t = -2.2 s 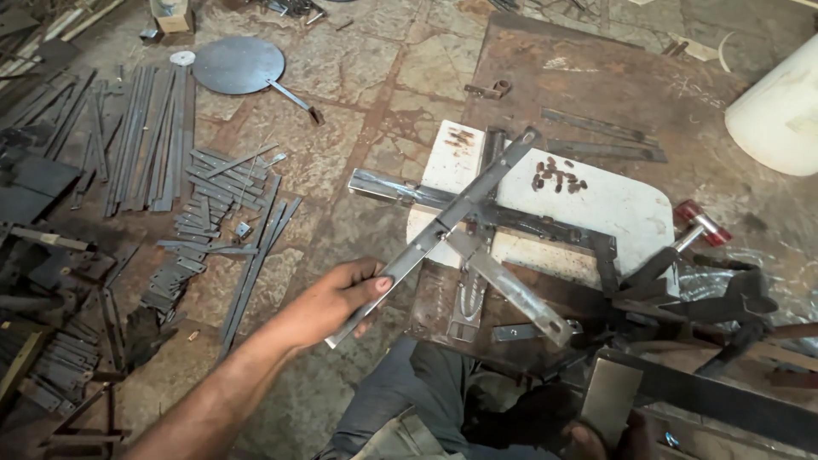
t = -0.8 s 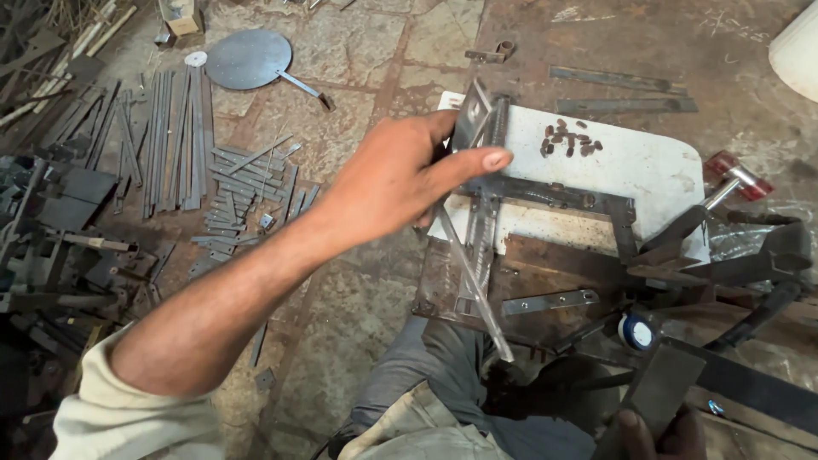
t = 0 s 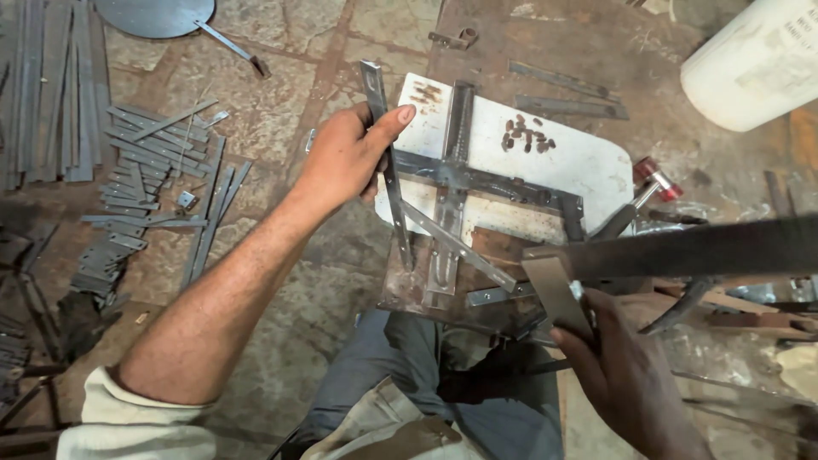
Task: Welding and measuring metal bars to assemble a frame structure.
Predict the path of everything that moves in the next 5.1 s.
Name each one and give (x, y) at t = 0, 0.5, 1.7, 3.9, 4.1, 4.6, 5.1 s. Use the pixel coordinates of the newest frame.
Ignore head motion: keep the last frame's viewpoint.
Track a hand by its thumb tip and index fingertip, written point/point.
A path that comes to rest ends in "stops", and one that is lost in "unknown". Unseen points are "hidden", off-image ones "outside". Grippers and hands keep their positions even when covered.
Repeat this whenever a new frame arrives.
T-shaped welded steel flat bar piece: (399, 202) (395, 204) (395, 204) (491, 237) (516, 262) (530, 280) (532, 286)
steel try square with dark blade: (601, 266) (588, 250) (606, 262) hidden (642, 315) (594, 327) (592, 331)
left hand: (409, 111)/(389, 147) (409, 111)/(387, 151) (405, 115)/(389, 150) (417, 273)/(394, 254) (427, 282)/(395, 254) (436, 289)/(398, 255) (438, 291)/(400, 259)

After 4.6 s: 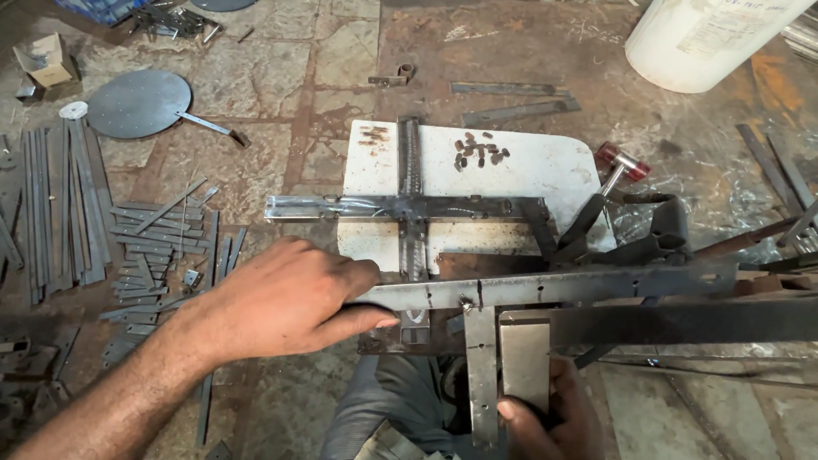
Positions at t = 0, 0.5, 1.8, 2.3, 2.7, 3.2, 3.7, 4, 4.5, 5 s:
T-shaped welded steel flat bar piece: (478, 299) (480, 304) (447, 306) (453, 305) (336, 256) (327, 241) (363, 222) (386, 224) (393, 232) (398, 238)
steel try square with dark blade: (575, 328) (573, 333) (565, 332) (561, 328) (649, 393) (555, 200) (544, 173) (530, 193) (504, 191) (504, 191)
left hand: (385, 326)/(351, 299) (387, 327)/(353, 302) (352, 322)/(326, 300) (363, 323)/(332, 298) (281, 311)/(269, 293) (282, 293)/(263, 284) (308, 249)/(308, 236) (337, 240)/(332, 231) (349, 246)/(345, 239) (352, 246)/(351, 238)
right hand: (510, 403)/(523, 361) (499, 406)/(517, 361) (494, 398)/(494, 349) (492, 406)/(504, 347) (580, 432)/(604, 408) (552, 290)/(560, 277) (530, 207)/(549, 204) (525, 224)/(544, 223) (525, 198)/(530, 182) (408, 330)/(425, 300)

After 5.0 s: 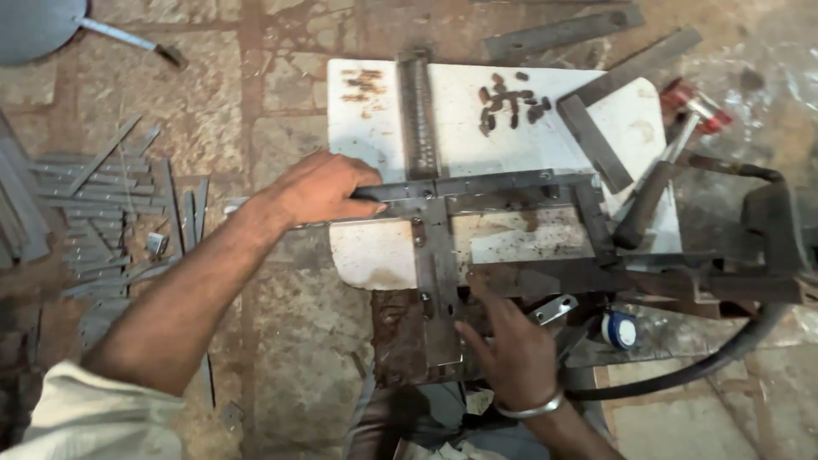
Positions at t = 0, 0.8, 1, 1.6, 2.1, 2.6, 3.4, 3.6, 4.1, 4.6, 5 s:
left hand: (375, 212)/(370, 195) (379, 215)/(379, 184) (381, 215)/(381, 182) (388, 213)/(385, 185) (387, 208)/(381, 181) (386, 207)/(381, 179) (315, 215)/(311, 192) (316, 214)/(309, 191) (307, 214)/(301, 190) (306, 217)/(301, 193) (298, 216)/(292, 190)
right hand: (458, 326)/(477, 284) (440, 327)/(462, 291) (439, 327)/(463, 292) (439, 329)/(453, 304) (443, 329)/(452, 311) (445, 328)/(448, 311) (444, 334)/(447, 316) (444, 333)/(445, 316) (439, 329)/(440, 316) (435, 330)/(437, 320) (432, 330)/(434, 317)

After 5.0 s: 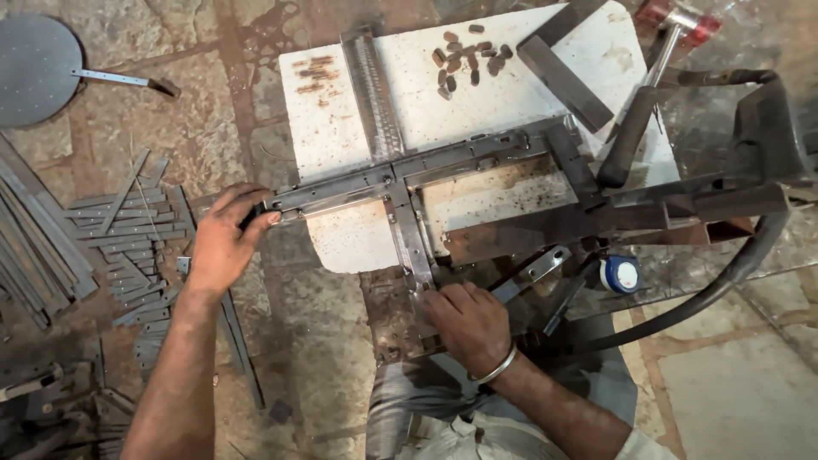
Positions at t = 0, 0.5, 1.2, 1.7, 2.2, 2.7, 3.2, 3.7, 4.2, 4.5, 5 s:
T-shaped welded steel flat bar piece: (396, 175) (398, 178) (401, 178) (398, 175) (401, 176) (394, 175) (388, 168) (394, 176) (394, 162) (396, 159) (398, 155)
left hand: (277, 218)/(267, 193) (284, 217)/(275, 195) (287, 215)/(278, 193) (287, 213)/(281, 191) (287, 214)/(280, 191) (280, 216)/(272, 195) (322, 197)/(306, 169) (332, 198)/(319, 171) (277, 200)/(263, 172) (277, 202)/(263, 174) (281, 195)/(266, 168)
right hand: (427, 311)/(426, 298) (425, 309)/(432, 298) (429, 308)/(436, 299) (435, 304)/(439, 293) (435, 302)/(436, 294) (430, 301)/(429, 290) (434, 319)/(434, 304) (434, 322)/(436, 308) (449, 336)/(454, 321) stops

